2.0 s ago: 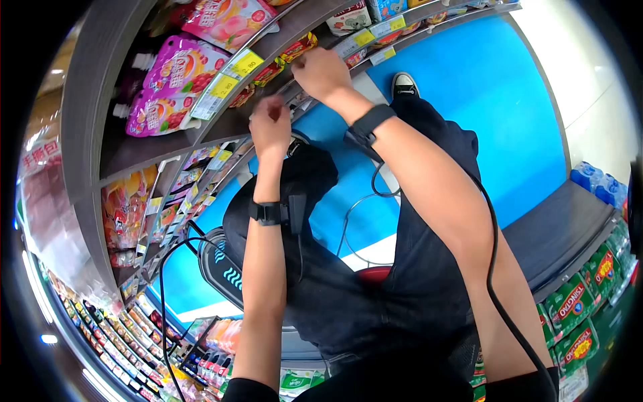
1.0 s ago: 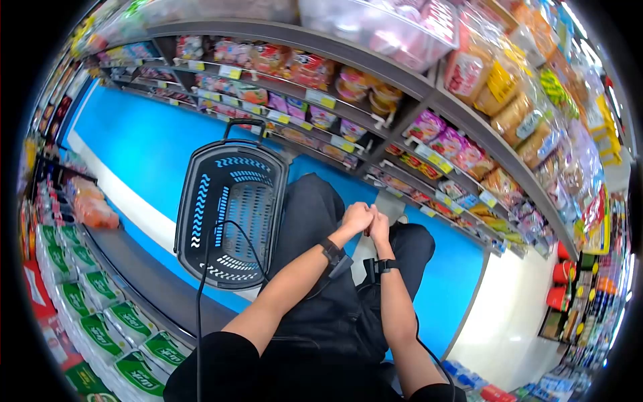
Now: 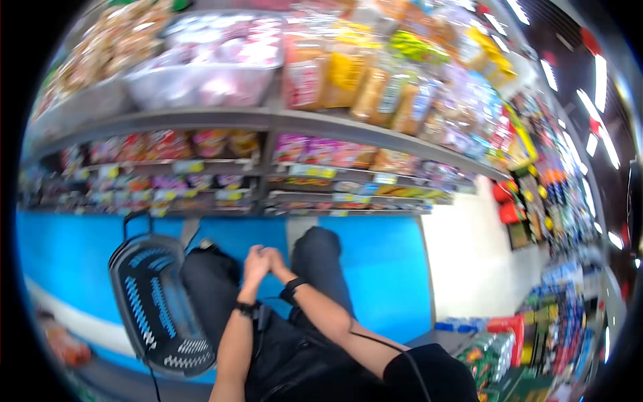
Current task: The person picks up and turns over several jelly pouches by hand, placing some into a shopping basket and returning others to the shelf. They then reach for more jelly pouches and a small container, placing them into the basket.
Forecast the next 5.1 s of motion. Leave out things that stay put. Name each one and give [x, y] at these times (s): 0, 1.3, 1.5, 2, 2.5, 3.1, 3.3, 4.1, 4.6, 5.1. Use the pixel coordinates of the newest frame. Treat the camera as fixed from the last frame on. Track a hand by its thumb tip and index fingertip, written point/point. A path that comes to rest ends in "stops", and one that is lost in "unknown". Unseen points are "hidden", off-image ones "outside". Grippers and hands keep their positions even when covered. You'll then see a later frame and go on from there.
left hand: [266, 252]/[260, 247] [272, 241]/[276, 247] [272, 241]/[275, 246] [272, 245]/[277, 246] [271, 246]/[278, 247] [274, 252]/[278, 248] [269, 248]/[269, 247] [265, 248]/[263, 247] [175, 272]/[179, 270] [164, 368]/[170, 369]
right hand: [260, 253]/[261, 254] [263, 243]/[256, 246] [263, 243]/[256, 246] [264, 244]/[258, 248] [263, 243]/[259, 246] [268, 244]/[262, 245] [266, 244]/[260, 244] [266, 243]/[260, 244] [261, 253]/[259, 257] [247, 258]/[245, 261]

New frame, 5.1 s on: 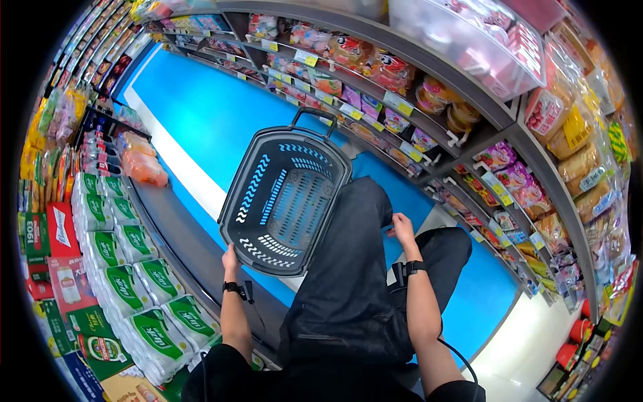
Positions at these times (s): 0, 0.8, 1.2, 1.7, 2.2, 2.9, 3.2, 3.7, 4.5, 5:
black shopping basket: [285, 199] [238, 178] [225, 144] stops
purple and blue jelly pouch: [371, 105] [371, 105] [371, 105] [367, 102] [354, 94] [309, 111] [310, 137] [313, 143] [308, 132] [305, 140]
green and lilac grape jelly pouch: hidden hidden hidden hidden hidden hidden hidden [320, 91] [328, 88] [292, 106]
left hand: [233, 242]/[237, 247] [233, 234]/[239, 236] [242, 163]/[246, 167] [300, 147]/[298, 147] [310, 150]/[308, 150] [300, 120]/[286, 106] [292, 125]/[297, 122] [299, 128]/[300, 125] [296, 135]/[292, 132] [291, 130]/[288, 128]
right hand: [393, 215]/[388, 216] [328, 152]/[330, 149] [345, 113]/[377, 107] [351, 97]/[371, 95] [347, 98]/[362, 100] [309, 117]/[313, 113] [314, 119]/[312, 119] [311, 106]/[309, 118] [336, 92]/[342, 95] [317, 96]/[316, 91]

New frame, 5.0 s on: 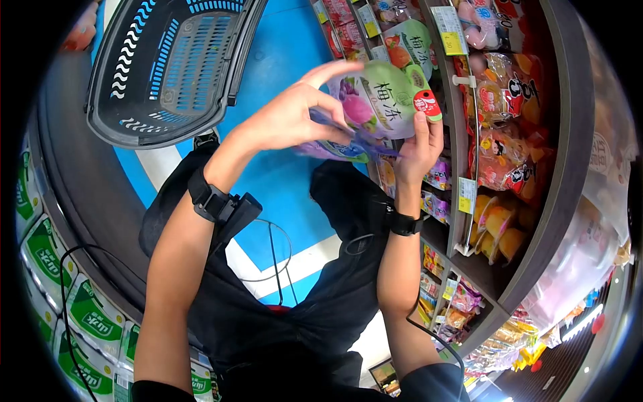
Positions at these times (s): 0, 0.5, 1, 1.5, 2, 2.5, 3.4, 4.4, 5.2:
purple and blue jelly pouch: [337, 148] [330, 129] [330, 121] [331, 149] [327, 133] [314, 114] [308, 106] [314, 100] [319, 106]
green and lilac grape jelly pouch: [380, 98] [352, 87] [339, 85] [339, 131] [344, 113] hidden hidden hidden hidden
green peach jelly pouch: [407, 47] [407, 47] [407, 47] [409, 51] [405, 57] [330, 83] [321, 90] [333, 95] hidden
green and lilac grape jelly pouch: hidden hidden hidden hidden hidden [415, 48] [411, 46] [333, 65] [320, 70]
left hand: [341, 137]/[337, 126] [347, 116]/[344, 97] [341, 107]/[331, 87] [332, 140]/[336, 127] [316, 120]/[329, 112] [302, 92]/[312, 81] [302, 95]/[315, 75] [306, 86]/[323, 75] [310, 92]/[319, 81]
right hand: [423, 113]/[422, 97] [400, 98]/[400, 90] [399, 82]/[427, 80] [413, 80]/[423, 75] [411, 82]/[409, 74] [364, 99]/[368, 91] [424, 66]/[423, 67] [366, 87]/[361, 79] [430, 114]/[424, 119]

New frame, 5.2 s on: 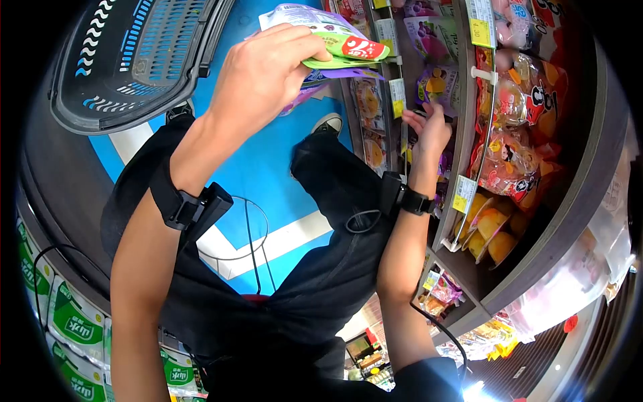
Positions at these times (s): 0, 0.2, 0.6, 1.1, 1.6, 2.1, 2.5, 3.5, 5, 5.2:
purple and blue jelly pouch: [313, 82] [309, 91] [313, 91] [306, 84] [305, 97] [309, 95] [252, 4] hidden [184, 68] [184, 68]
green and lilac grape jelly pouch: [321, 36] [325, 48] [324, 49] [331, 42] [348, 67] [321, 61] [253, 45] [165, 42] stops
green and dark purple jelly pouch: [438, 85] [438, 85] [434, 84] [383, 47] [360, 45] [354, 51] hidden hidden hidden hidden
left hand: [303, 64]/[316, 51] [303, 71]/[315, 58] [308, 73]/[317, 61] [304, 66]/[314, 29] [302, 57]/[307, 45] [305, 58]/[315, 48] outside [217, 47]/[202, 53] [252, 22]/[250, 19] [250, 29]/[250, 26]
right hand: [437, 102]/[426, 105] [445, 101]/[436, 97] [442, 89]/[426, 94] [389, 67]/[388, 67] [381, 68]/[372, 53] [381, 69]/[369, 42] [338, 76]/[339, 73] [355, 71]/[355, 71] [456, 45]/[463, 52] [455, 43]/[459, 49]

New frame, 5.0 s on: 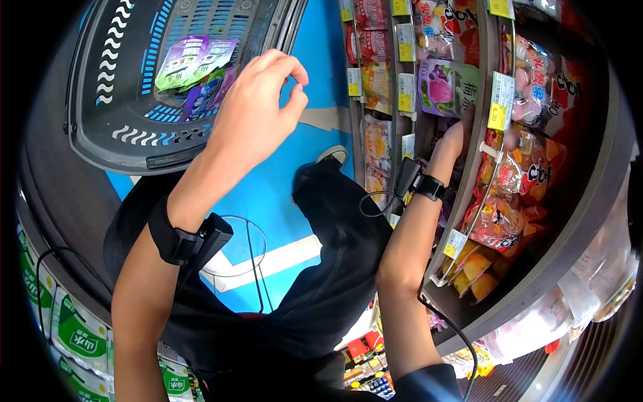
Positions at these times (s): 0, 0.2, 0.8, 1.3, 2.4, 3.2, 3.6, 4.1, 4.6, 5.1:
green and lilac grape jelly pouch: [447, 88] [447, 88] [448, 84] [451, 89] [441, 96] [443, 120] [355, 152] [344, 146] [289, 64] [313, 89]
lime green jelly pouch: hidden hidden hidden hidden hidden hidden hidden [348, 228] [405, 117] [400, 105]
left hand: [298, 89]/[296, 83] [294, 94]/[294, 89] [281, 90]/[280, 87] [279, 93]/[277, 88] [296, 128]/[292, 122] [331, 133]/[329, 74] [338, 176]/[337, 136] [338, 131]/[341, 112] [268, 42]/[285, 39] [306, 69]/[315, 69]
right hand: [469, 106]/[473, 110] [467, 103]/[469, 106] [472, 102]/[475, 110] [467, 106]/[470, 117] [435, 119]/[455, 111] [445, 159]/[463, 145] [402, 154]/[399, 127] [431, 121]/[405, 100] [413, 154]/[408, 121] [407, 146]/[403, 117]

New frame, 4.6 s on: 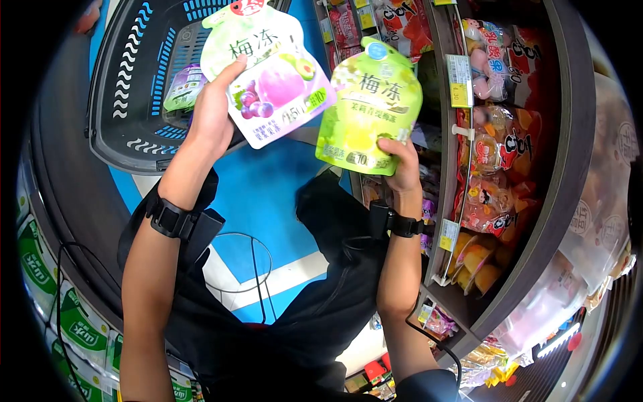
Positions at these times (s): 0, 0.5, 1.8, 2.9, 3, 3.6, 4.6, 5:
green and lilac grape jelly pouch: [265, 75] [284, 92] [387, 52] [140, 66] [159, 68] [180, 89] stops
lime green jelly pouch: [370, 109] [360, 97] [318, 112] [185, 52] [199, 46] [200, 97] stops
left hand: [246, 58]/[261, 56] [274, 75]/[287, 78] [285, 122]/[306, 104] [162, 58]/[155, 55] [187, 77]/[184, 72] [283, 115]/[266, 125] [276, 146]/[274, 139] [279, 146]/[278, 138]
right hand: [381, 140]/[376, 114] [372, 132]/[370, 110] [381, 122]/[382, 126] [392, 128]/[387, 129] [399, 133]/[393, 134] [423, 98]/[439, 107] [450, 106]/[445, 107] [446, 107]/[442, 109]

